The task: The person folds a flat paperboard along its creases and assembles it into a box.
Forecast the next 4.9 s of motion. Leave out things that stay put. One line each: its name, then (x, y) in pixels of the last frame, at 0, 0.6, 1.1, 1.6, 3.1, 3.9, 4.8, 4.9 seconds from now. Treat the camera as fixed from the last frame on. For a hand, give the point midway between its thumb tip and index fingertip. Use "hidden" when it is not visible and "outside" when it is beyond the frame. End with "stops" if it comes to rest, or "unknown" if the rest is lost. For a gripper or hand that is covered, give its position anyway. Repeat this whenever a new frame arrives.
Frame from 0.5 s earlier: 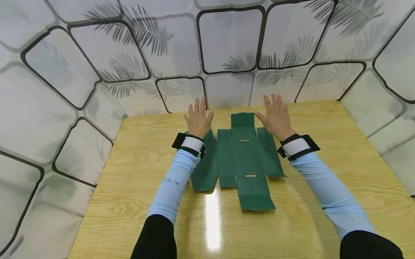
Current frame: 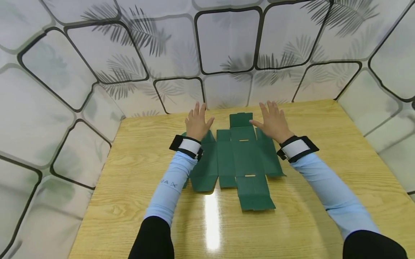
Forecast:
green paperboard box: (235, 158) (234, 159) (232, 162) (236, 165) (238, 165) (241, 147) stops
left hand: (210, 112) (213, 156) (220, 166) (241, 171) (248, 171) (252, 155) unknown
right hand: (256, 113) (248, 159) (247, 156) (232, 143) (232, 125) (241, 111) (233, 108) (232, 108)

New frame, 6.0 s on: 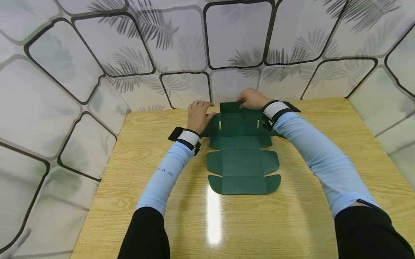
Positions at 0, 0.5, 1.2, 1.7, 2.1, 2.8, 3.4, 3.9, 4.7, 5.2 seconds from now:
left hand: (215, 110) (217, 145) (228, 150) (193, 116) (201, 127) (222, 124) (216, 124) stops
right hand: (237, 105) (238, 106) (239, 105) (241, 105) (238, 111) (234, 119) (232, 118) (250, 101) (243, 113) (262, 124)

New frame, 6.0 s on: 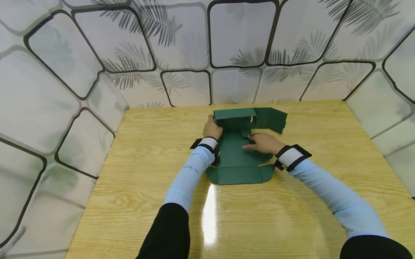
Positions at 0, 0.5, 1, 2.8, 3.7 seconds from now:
green paperboard box: (236, 139) (237, 138) (237, 138) (232, 140) (227, 151)
left hand: (216, 122) (216, 122) (216, 122) (216, 121) (226, 123)
right hand: (247, 142) (284, 91) (259, 127) (246, 113) (254, 141)

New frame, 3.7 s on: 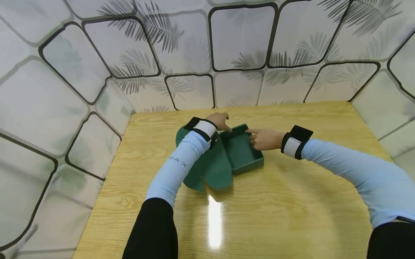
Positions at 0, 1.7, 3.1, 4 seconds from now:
green paperboard box: (230, 153) (236, 139) (238, 144) (242, 146)
left hand: (229, 125) (199, 117) (224, 140) (220, 145)

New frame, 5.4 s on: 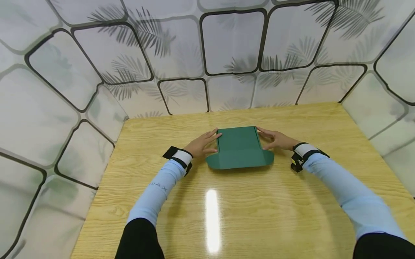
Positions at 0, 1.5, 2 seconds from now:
green paperboard box: (239, 147) (235, 138) (236, 137)
left hand: (219, 142) (208, 134) (205, 133)
right hand: (258, 138) (261, 133) (264, 123)

